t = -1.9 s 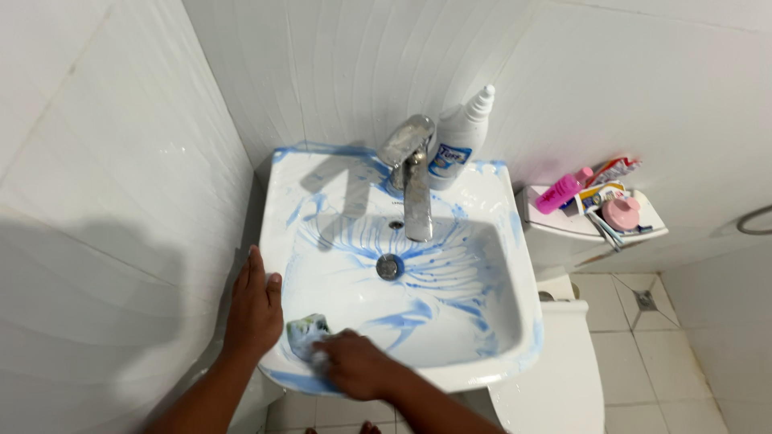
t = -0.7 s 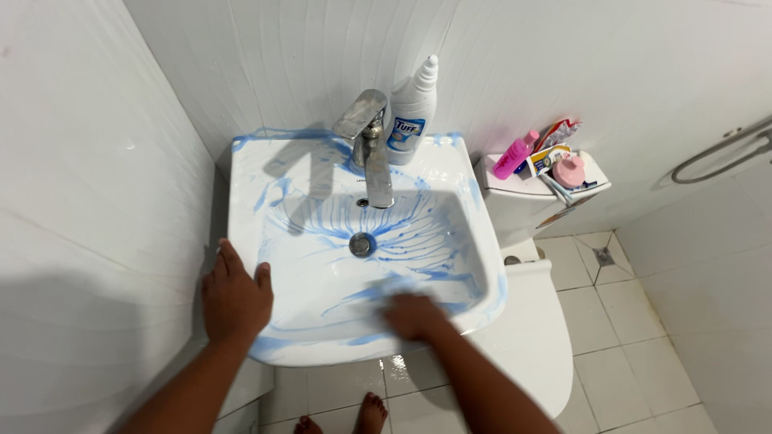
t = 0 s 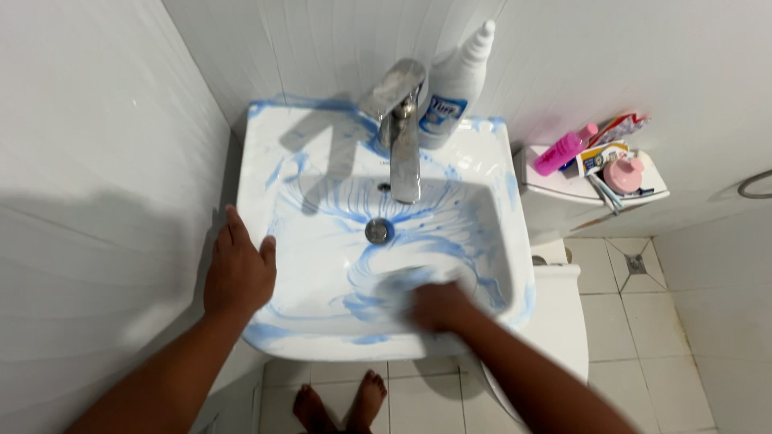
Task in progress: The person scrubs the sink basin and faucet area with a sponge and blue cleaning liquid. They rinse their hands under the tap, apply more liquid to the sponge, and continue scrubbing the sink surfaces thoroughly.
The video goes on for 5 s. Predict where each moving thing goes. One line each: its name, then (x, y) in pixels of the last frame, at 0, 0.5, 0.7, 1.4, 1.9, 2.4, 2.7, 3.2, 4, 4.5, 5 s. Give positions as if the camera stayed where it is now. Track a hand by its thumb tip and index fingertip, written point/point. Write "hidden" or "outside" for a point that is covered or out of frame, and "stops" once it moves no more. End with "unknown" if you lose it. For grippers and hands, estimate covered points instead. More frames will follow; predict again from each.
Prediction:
green soapy sponge: (404, 293) (410, 266) (410, 266) (448, 278) (459, 264) (455, 232) (484, 263) (461, 235) (469, 280) (395, 228) (453, 209)
left hand: (272, 239)/(224, 209) (308, 260)/(305, 222) (371, 266)/(379, 250) (426, 302)/(436, 285) (433, 291)/(441, 273) (441, 267)/(441, 245) (453, 295)/(465, 276) (449, 264)/(458, 246) (431, 301)/(446, 287) (405, 251)/(389, 225) (428, 251)/(426, 216)
right hand: (415, 308)/(417, 297) (460, 290)/(463, 268) (495, 280)/(517, 241) (497, 278)/(538, 248) (496, 278)/(538, 250) (497, 279)/(539, 250) (520, 262)/(539, 248) (518, 264)/(534, 252) stops

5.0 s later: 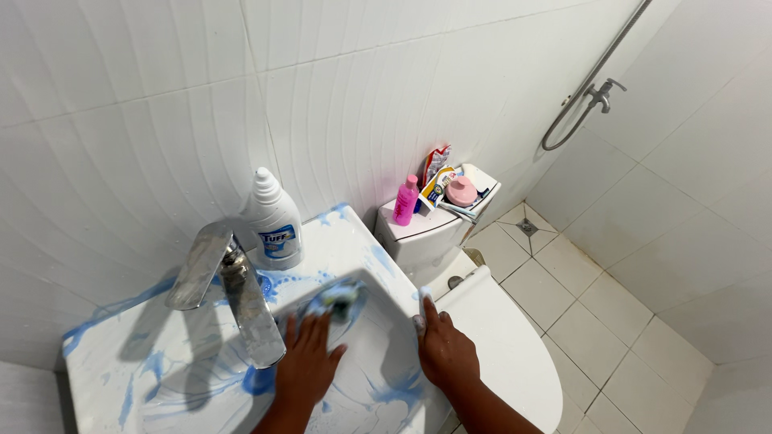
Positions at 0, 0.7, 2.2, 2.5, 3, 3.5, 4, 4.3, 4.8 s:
green soapy sponge: (338, 301) (349, 293) (311, 324) (367, 367) (352, 341) (305, 274) (310, 278) (356, 265) (340, 287)
left hand: (342, 349)/(323, 315) (375, 320)/(354, 299) (327, 357)/(312, 336) (356, 408)/(363, 390) (337, 346)/(339, 332) (181, 382)/(188, 341) (160, 393)/(176, 342) stops
right hand: (419, 319)/(429, 297) (417, 318)/(428, 297) (420, 314)/(429, 293) (423, 319)/(435, 295) (368, 354)/(364, 332) (298, 312)/(293, 276) (317, 322)/(316, 283) (324, 322)/(340, 288) (320, 284)/(316, 290)

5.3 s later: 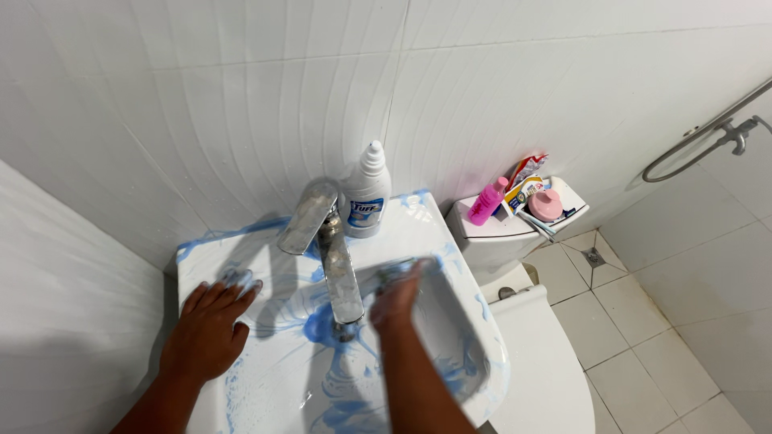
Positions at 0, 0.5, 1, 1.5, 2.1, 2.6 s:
green soapy sponge: (398, 272) (394, 278) (277, 311) (246, 315) (352, 301) (258, 329)
left hand: (239, 323)/(258, 280) (233, 310)/(244, 288) (216, 306)/(231, 295) stops
right hand: (424, 265)/(411, 266) (415, 274)/(379, 267) (331, 294)/(301, 297) (246, 330)/(232, 326) (338, 334)/(344, 313) (272, 380)/(273, 348)

